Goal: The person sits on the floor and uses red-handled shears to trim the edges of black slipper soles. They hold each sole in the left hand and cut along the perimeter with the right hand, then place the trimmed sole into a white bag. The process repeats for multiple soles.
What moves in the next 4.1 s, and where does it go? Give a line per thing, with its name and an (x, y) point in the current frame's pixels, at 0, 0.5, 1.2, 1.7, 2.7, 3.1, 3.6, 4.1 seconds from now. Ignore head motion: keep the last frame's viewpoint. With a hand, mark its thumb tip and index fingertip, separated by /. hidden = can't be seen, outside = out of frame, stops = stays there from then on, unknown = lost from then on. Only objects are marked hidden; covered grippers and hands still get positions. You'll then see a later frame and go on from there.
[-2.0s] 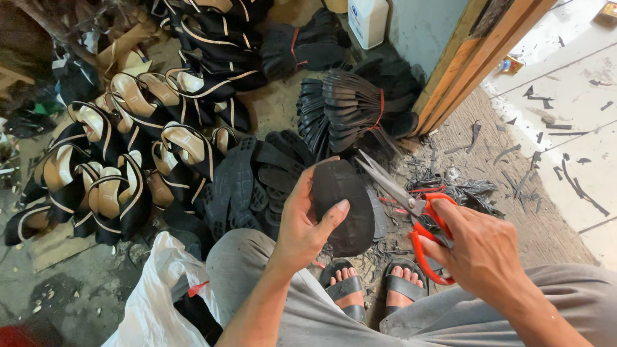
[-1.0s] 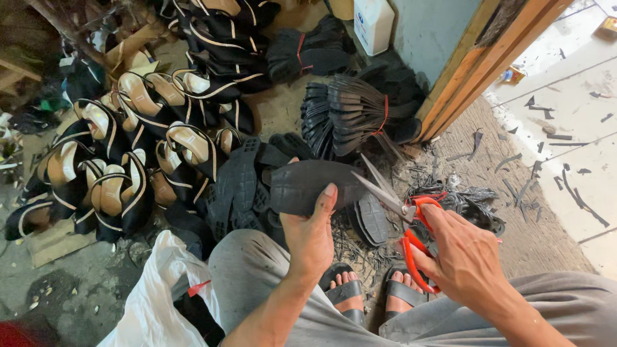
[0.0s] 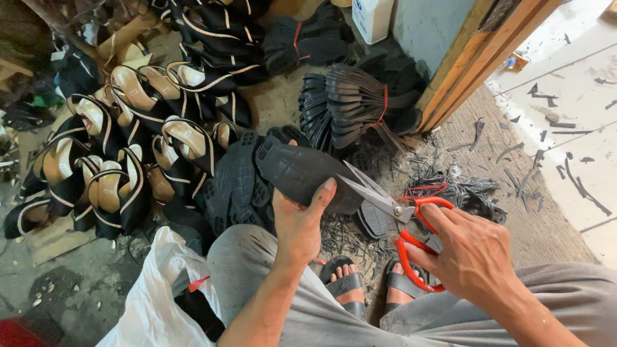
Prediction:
red-handled shears: (402, 212) (403, 213) (404, 215) (405, 211) (408, 210) (427, 199) (446, 186) (452, 184)
black slipper sole: (305, 175) (308, 177) (315, 177) (321, 180) (318, 175) (321, 177) (346, 200) (346, 202)
left hand: (331, 185)/(296, 149) (333, 187)/(296, 148) (340, 192)/(309, 149) (350, 200)/(318, 152) (342, 200)/(321, 166) (343, 199)/(325, 165) (321, 185)/(318, 171) (307, 178)/(306, 166)
right hand: (398, 245)/(423, 208) (401, 247)/(423, 211) (402, 251)/(421, 211) (403, 245)/(425, 210) (407, 245)/(431, 210) (421, 228)/(443, 224) (417, 234)/(427, 217) (422, 230)/(431, 217)

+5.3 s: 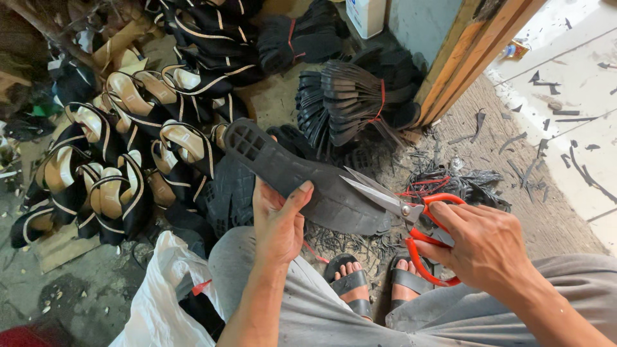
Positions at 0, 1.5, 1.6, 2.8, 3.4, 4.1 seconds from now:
red-handled shears: (409, 211) (403, 207) (403, 205) (423, 217) (429, 196) (411, 207)
black slipper sole: (307, 180) (351, 196) (355, 199) (328, 241) (325, 178) (295, 170)
left hand: (308, 187)/(275, 145) (336, 187)/(330, 174) (345, 191)/(340, 176) (343, 232)/(360, 211) (348, 191)/(326, 156) (336, 190)/(312, 151)
right hand: (411, 246)/(434, 215) (406, 238)/(423, 201) (404, 237)/(423, 201) (439, 248)/(447, 210) (424, 224)/(448, 208) (409, 241)/(435, 209)

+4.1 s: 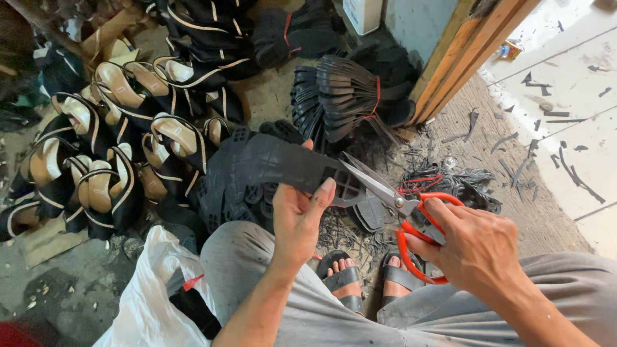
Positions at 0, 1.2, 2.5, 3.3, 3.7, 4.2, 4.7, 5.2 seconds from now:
red-handled shears: (404, 204) (400, 207) (407, 203) (408, 199) (440, 181) (473, 169) (456, 162) (444, 177)
black slipper sole: (289, 166) (307, 166) (327, 177) (327, 175) (302, 172) (236, 180) stops
black slipper sole: (367, 207) (367, 207) (367, 207) (367, 207) (367, 207) (367, 207) (336, 198) (317, 219)
left hand: (330, 186)/(307, 147) (345, 198)/(325, 166) (330, 188)/(321, 170) (340, 191)/(327, 170) (309, 184)/(289, 153) (393, 184)/(404, 170) (390, 186)/(390, 182) (346, 165)/(344, 147)
right hand: (402, 238)/(428, 206) (401, 241)/(421, 206) (407, 238)/(425, 202) (411, 233)/(432, 198) (435, 210)/(458, 194) (462, 188)/(473, 188) (453, 191)/(472, 190) (448, 206)/(458, 192)

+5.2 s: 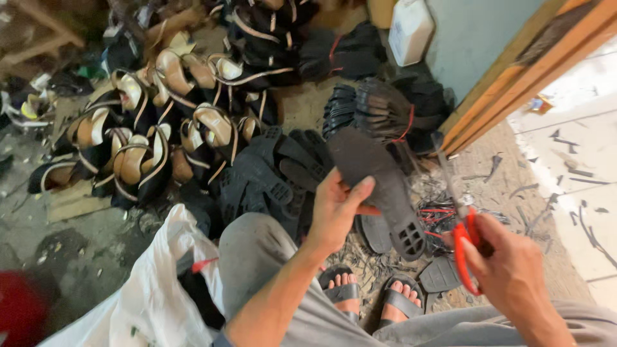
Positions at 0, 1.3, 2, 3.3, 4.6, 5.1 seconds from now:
red-handled shears: (461, 210) (423, 230) (421, 224) (424, 223) (448, 214) (428, 223)
black slipper sole: (380, 188) (345, 177) (359, 182) (378, 193) (380, 193) (388, 204)
left hand: (371, 178)/(372, 162) (319, 170)/(315, 154) (337, 177)/(329, 157) (358, 195)/(349, 167) (359, 191)/(361, 171) (370, 201)/(371, 173)
right hand: (461, 238)/(473, 226) (423, 260)/(448, 236) (415, 255)/(441, 229) (415, 254)/(441, 222) (438, 239)/(465, 241) (417, 256)/(446, 231)

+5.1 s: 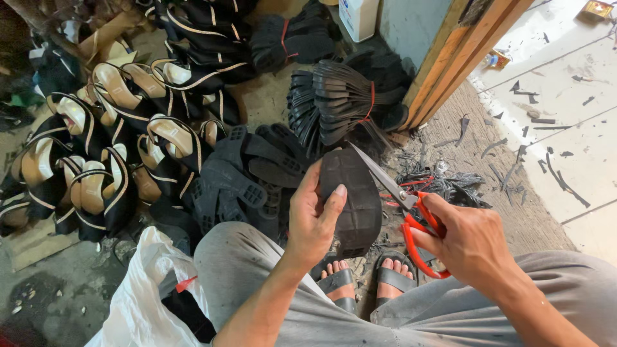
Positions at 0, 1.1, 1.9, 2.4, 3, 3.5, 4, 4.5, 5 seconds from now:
red-handled shears: (407, 200) (409, 204) (449, 186) (398, 199) (394, 198) (397, 202) (395, 207) (411, 196) (402, 203)
black slipper sole: (349, 200) (338, 214) (309, 120) (280, 181) (306, 190) (295, 171) (302, 169) (309, 172) (315, 163)
left hand: (343, 190)/(340, 161) (336, 205)/(348, 174) (276, 172)/(255, 152) (325, 179)/(292, 150) (334, 190)/(305, 163) (323, 179)/(301, 163) (335, 186)/(310, 159) (316, 177)/(303, 150) (341, 191)/(301, 139)
right hand: (401, 234)/(425, 204) (410, 237)/(429, 200) (444, 203)/(454, 196) (393, 231)/(413, 198) (387, 233)/(414, 203) (397, 234)/(417, 199) (394, 243)/(413, 208) (407, 224)/(431, 209) (400, 236)/(420, 202)

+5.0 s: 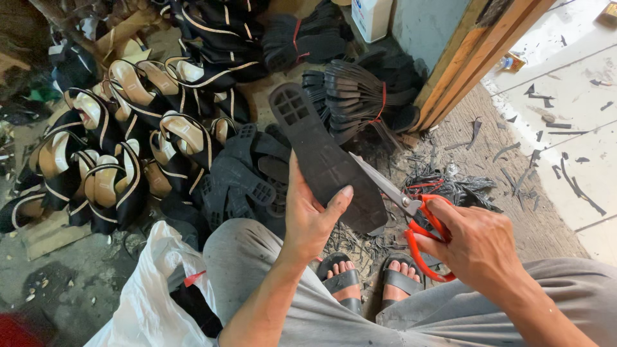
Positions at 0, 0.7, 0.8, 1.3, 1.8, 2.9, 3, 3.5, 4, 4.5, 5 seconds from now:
red-handled shears: (411, 205) (419, 195) (414, 196) (409, 198) (423, 210) (406, 205) (406, 205) (448, 182) (407, 199) (407, 200) (409, 215)
black slipper sole: (325, 162) (345, 190) (341, 182) (358, 207) (327, 215) (358, 201) (362, 206) (313, 108) (291, 192) (308, 177) (300, 151)
left hand: (350, 191)/(311, 138) (338, 168)/(334, 172) (337, 174)/(332, 168) (362, 191)/(361, 181) (346, 203)/(348, 186) (352, 186)/(350, 168) (355, 192)/(355, 176) (272, 160)/(260, 146) (335, 184)/(334, 175) (339, 182)/(333, 167) (329, 176)/(309, 145)
right hand: (408, 238)/(430, 204) (417, 228)/(436, 200) (416, 231)/(432, 198) (404, 231)/(430, 197) (433, 243)/(449, 205) (405, 236)/(428, 203) (407, 239)/(429, 206) (444, 210)/(466, 203) (400, 231)/(428, 194) (404, 235)/(429, 205) (412, 250)/(429, 216)

